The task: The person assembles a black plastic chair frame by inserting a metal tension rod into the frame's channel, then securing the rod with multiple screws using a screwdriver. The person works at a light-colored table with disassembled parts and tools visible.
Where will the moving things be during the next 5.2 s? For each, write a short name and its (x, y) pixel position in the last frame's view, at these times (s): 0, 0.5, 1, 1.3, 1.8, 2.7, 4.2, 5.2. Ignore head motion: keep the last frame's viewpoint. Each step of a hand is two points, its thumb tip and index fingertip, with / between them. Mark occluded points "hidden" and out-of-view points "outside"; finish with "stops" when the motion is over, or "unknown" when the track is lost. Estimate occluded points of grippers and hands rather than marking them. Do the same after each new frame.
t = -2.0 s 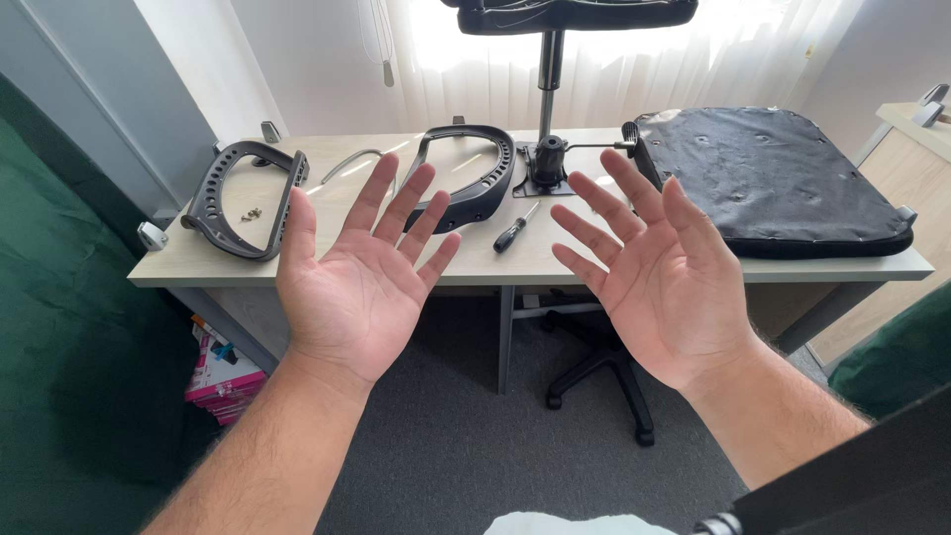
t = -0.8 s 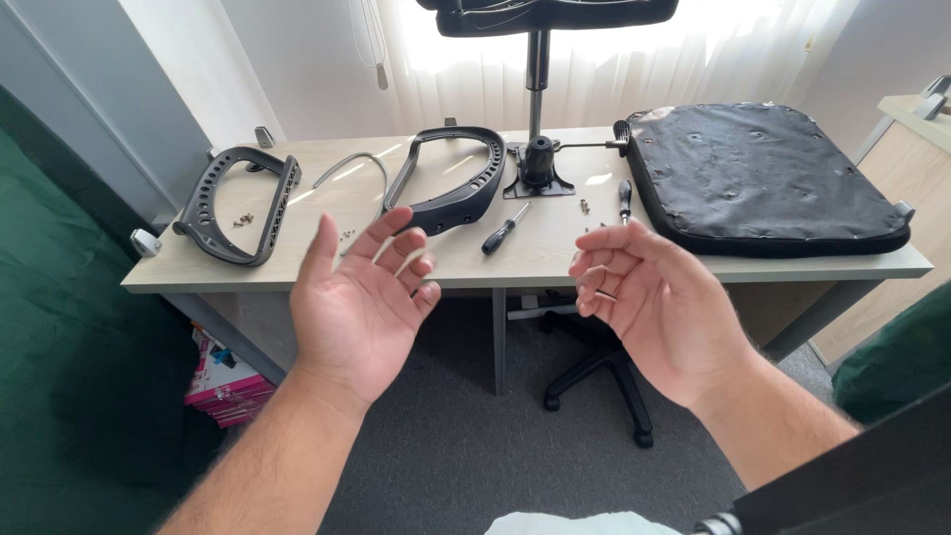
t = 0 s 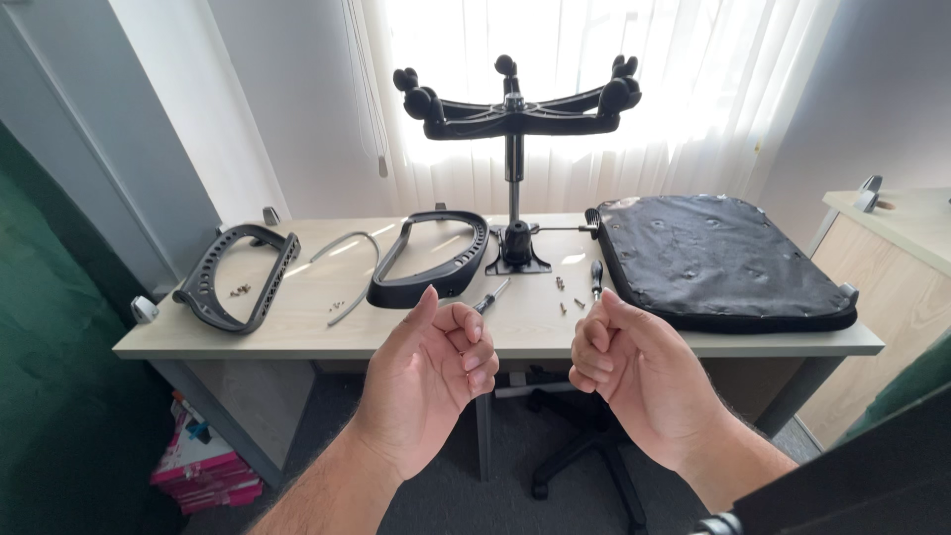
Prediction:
curved silver metal rod: (373, 244) (373, 244) (373, 244) (373, 244) (373, 244) (373, 244) (387, 228) (467, 219)
left hand: (426, 281)/(463, 341) (463, 314)/(499, 332) (437, 332)/(473, 354) (404, 339)/(442, 358) (349, 298)/(384, 301) (343, 226)/(367, 240) (369, 288)/(366, 287) (417, 271)/(416, 270)
right hand: (619, 290)/(614, 344) (572, 307)/(528, 306) (553, 311)/(517, 315) (511, 326)/(488, 329) (473, 294)/(462, 296) (413, 225)/(416, 230) (399, 230)/(405, 236) (458, 247)/(455, 253)

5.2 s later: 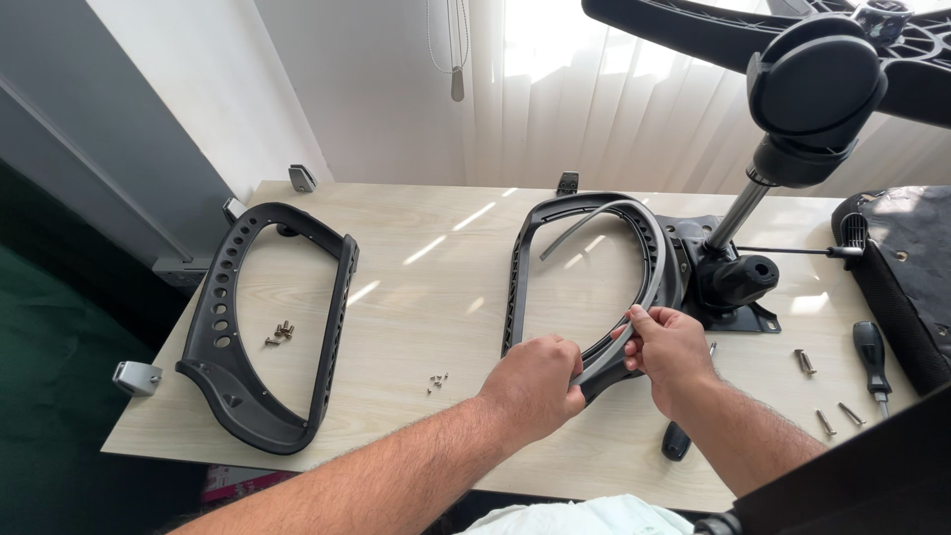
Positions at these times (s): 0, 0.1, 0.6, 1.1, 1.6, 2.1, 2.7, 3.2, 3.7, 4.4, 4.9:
curved silver metal rod: (658, 245) (672, 242) (677, 239) (666, 243) (659, 252) (653, 249) (655, 253) (652, 252) (655, 251) (655, 249) (649, 242)
black plastic armrest frame with holes: (670, 270) (670, 270) (670, 270) (670, 270) (670, 270) (670, 270) (670, 269) (670, 268) (671, 267) (672, 264) (667, 251)
left hand: (572, 389)/(565, 380) (585, 395)/(570, 375) (578, 377)/(565, 372) (574, 380)/(561, 376) (568, 375)/(556, 372) (564, 384)/(552, 377) (554, 377)/(540, 367) (548, 368)/(542, 373) (550, 366)/(542, 375) (550, 369)/(542, 376) (559, 381)/(545, 369)
right hand: (635, 306)/(627, 317) (645, 306)/(637, 319) (649, 303)/(639, 313) (642, 305)/(632, 315) (634, 309)/(627, 321) (619, 313)/(639, 311) (612, 324)/(651, 305) (609, 324)/(654, 299) (613, 324)/(653, 295) (614, 324)/(652, 297) (628, 283)/(645, 259)

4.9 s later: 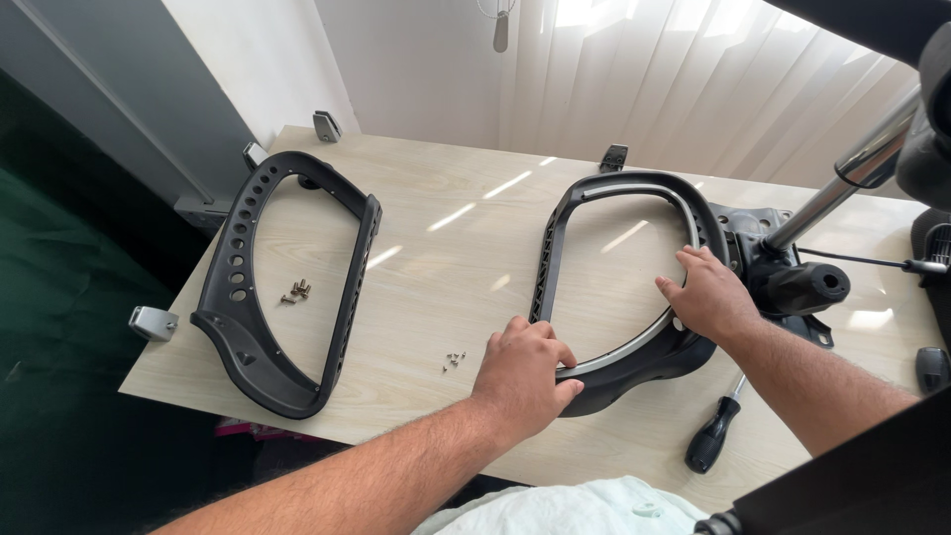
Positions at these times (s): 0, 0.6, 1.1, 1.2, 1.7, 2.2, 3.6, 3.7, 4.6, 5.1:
curved silver metal rod: (694, 238) (687, 240) (687, 240) (691, 239) (693, 238) (696, 240) (700, 239) (702, 237) (705, 247) (694, 262)
black plastic armrest frame with holes: (713, 250) (704, 244) (705, 249) (709, 255) (712, 256) (714, 259) (719, 260) (721, 259) (718, 274) (703, 288)
left hand: (578, 387)/(564, 370) (584, 382)/(570, 369) (574, 371)/(569, 374) (574, 374)/(566, 383) (575, 380)/(559, 391) (570, 379)/(557, 382) (539, 385)/(549, 379) (551, 383)/(555, 374) (600, 363)/(590, 355) (597, 357)/(587, 354)
right hand: (664, 281)/(686, 255) (688, 274)/(678, 253) (675, 296)/(669, 292) (661, 316)/(656, 314) (648, 323)/(643, 326) (609, 363)/(609, 361) (602, 364)/(607, 365) (603, 364)/(608, 365) (613, 349)/(614, 347) (619, 337)/(622, 342)

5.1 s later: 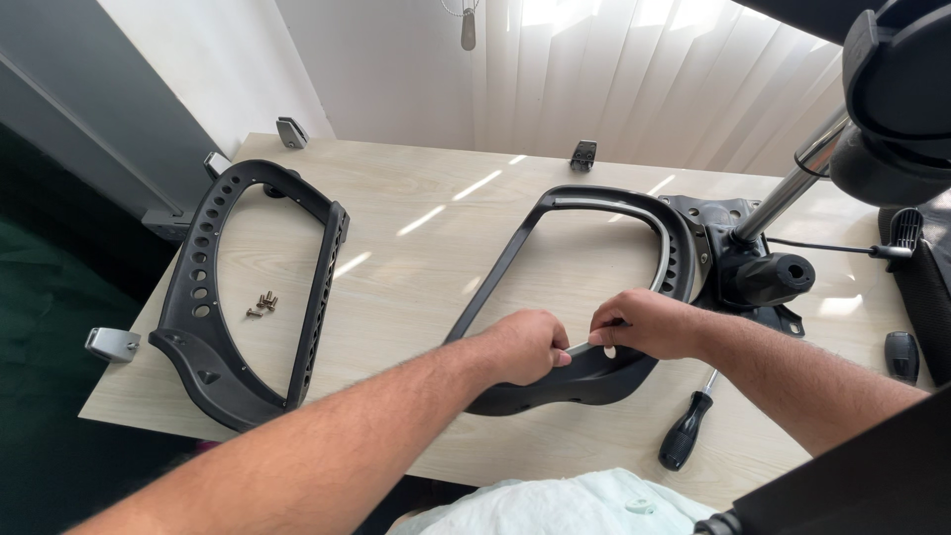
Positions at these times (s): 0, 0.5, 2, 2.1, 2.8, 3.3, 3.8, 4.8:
curved silver metal rod: (663, 262) (567, 335) (567, 355) (562, 362) (535, 383) (511, 356) (488, 315) (481, 326)
black plastic armrest frame with holes: (675, 287) (558, 356) (551, 372) (546, 377) (515, 393) (488, 360) (471, 305) (463, 314)
left hand: (569, 360)/(561, 357) (476, 306)/(479, 304) (508, 333)/(500, 333) (505, 338)/(496, 336) (521, 374)/(517, 377) (500, 344)/(496, 342) (526, 400)/(520, 389) (536, 414)/(533, 402)
right hand: (591, 339)/(596, 343) (554, 337)/(559, 342) (584, 364)/(584, 361) (580, 371)/(582, 369) (587, 392)/(609, 393) (553, 394)/(567, 384) (535, 410)/(561, 408) (585, 354)/(589, 355)

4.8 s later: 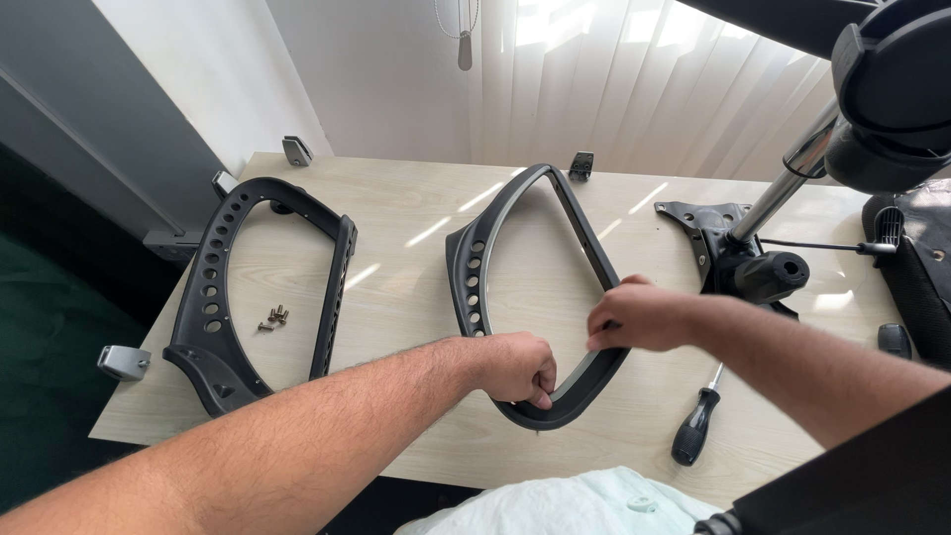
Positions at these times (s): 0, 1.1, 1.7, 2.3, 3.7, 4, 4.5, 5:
curved silver metal rod: (489, 324) (468, 325) (470, 320) (469, 322) (472, 328) (470, 327) (474, 333) (474, 336)
left hand: (547, 406)/(543, 395) (512, 418)/(510, 407) (555, 380)/(540, 379) (595, 342)/(587, 352) (599, 341)/(587, 348) (597, 340)/(588, 350) (603, 343)/(597, 355) (601, 345)/(594, 358)
right hand: (590, 346)/(593, 348) (592, 327)/(578, 329) (598, 329)/(582, 324) (598, 327)/(594, 331) (610, 328)/(609, 332) (603, 327)/(599, 335) (609, 334)/(606, 343) (604, 347)/(617, 349)

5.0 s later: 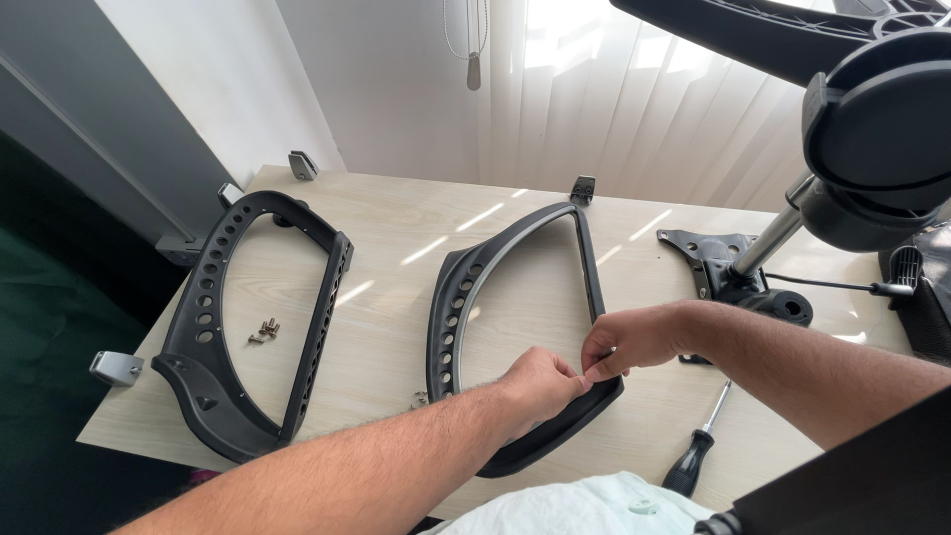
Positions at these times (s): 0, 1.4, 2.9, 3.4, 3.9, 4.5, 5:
curved silver metal rod: (456, 363) (450, 366) (459, 353) (475, 332) hidden hidden hidden
black plastic armrest frame with holes: (440, 352) (433, 355) (442, 341) (459, 322) (552, 297) (561, 166) (535, 227)
left hand: (584, 381)/(577, 393) (550, 420)/(550, 413) (542, 427)/(524, 432) (559, 429)/(530, 427) (402, 282)/(395, 238) (406, 305)/(408, 279) (347, 320)/(381, 324)
right hand: (587, 383)/(602, 384) (595, 382)/(581, 393) (571, 401)/(565, 388) (564, 433)/(569, 416) (606, 353)/(611, 348) (672, 321)/(684, 333) (650, 331)/(650, 336)

